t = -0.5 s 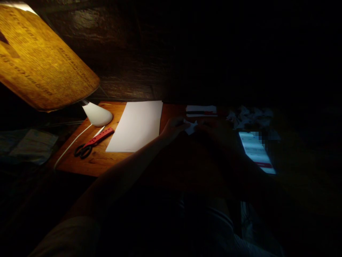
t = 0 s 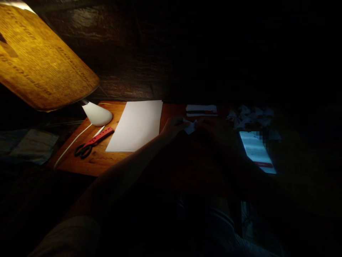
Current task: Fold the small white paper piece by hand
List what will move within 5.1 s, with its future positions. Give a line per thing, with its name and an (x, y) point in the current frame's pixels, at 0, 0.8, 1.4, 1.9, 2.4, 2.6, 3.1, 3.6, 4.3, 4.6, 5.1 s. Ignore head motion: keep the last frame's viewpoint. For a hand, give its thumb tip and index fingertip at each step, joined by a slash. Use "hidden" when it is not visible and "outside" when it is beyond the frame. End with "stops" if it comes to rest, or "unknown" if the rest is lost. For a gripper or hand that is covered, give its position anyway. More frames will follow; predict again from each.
small white folded paper: (190, 127) (189, 134) (189, 131) (189, 131) (190, 127) (190, 127) (189, 127) stops
left hand: (190, 123)/(187, 126) (190, 132)/(188, 133) (191, 124)/(187, 126) (189, 123)/(185, 126) (191, 124)/(186, 126) (191, 126)/(185, 127) (189, 124)/(185, 125) (188, 123)/(184, 125) (189, 126)/(186, 125) (188, 127)/(185, 126) (186, 126)/(183, 126)
right hand: (198, 123)/(197, 128) (192, 132)/(193, 134) (193, 129)/(193, 131) (193, 126)/(194, 130) (195, 124)/(197, 131) (196, 124)/(196, 130) (194, 122)/(192, 129) (192, 122)/(193, 131) (195, 124)/(195, 132) stops

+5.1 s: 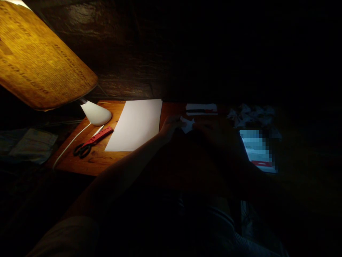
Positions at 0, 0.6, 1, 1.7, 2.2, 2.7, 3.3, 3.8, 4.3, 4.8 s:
left hand: (185, 125)/(182, 125) (187, 126)/(184, 126) (187, 126)/(183, 126) (191, 124)/(187, 124) (191, 125)/(189, 127) (193, 126)/(189, 128) stops
right hand: (193, 125)/(193, 132) (195, 126)/(192, 131) (195, 126)/(193, 132) (200, 121)/(198, 120) (193, 125)/(193, 120) (193, 124)/(193, 120) (195, 124)/(192, 120) (195, 123)/(193, 122) stops

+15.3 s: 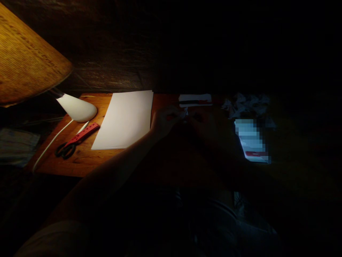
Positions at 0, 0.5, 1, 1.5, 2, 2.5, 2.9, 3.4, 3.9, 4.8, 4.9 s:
left hand: (186, 115)/(183, 117) (186, 115)/(183, 117) (186, 116)/(183, 117) (186, 117)/(185, 119) (181, 120)/(186, 117) (185, 116)/(184, 116) stops

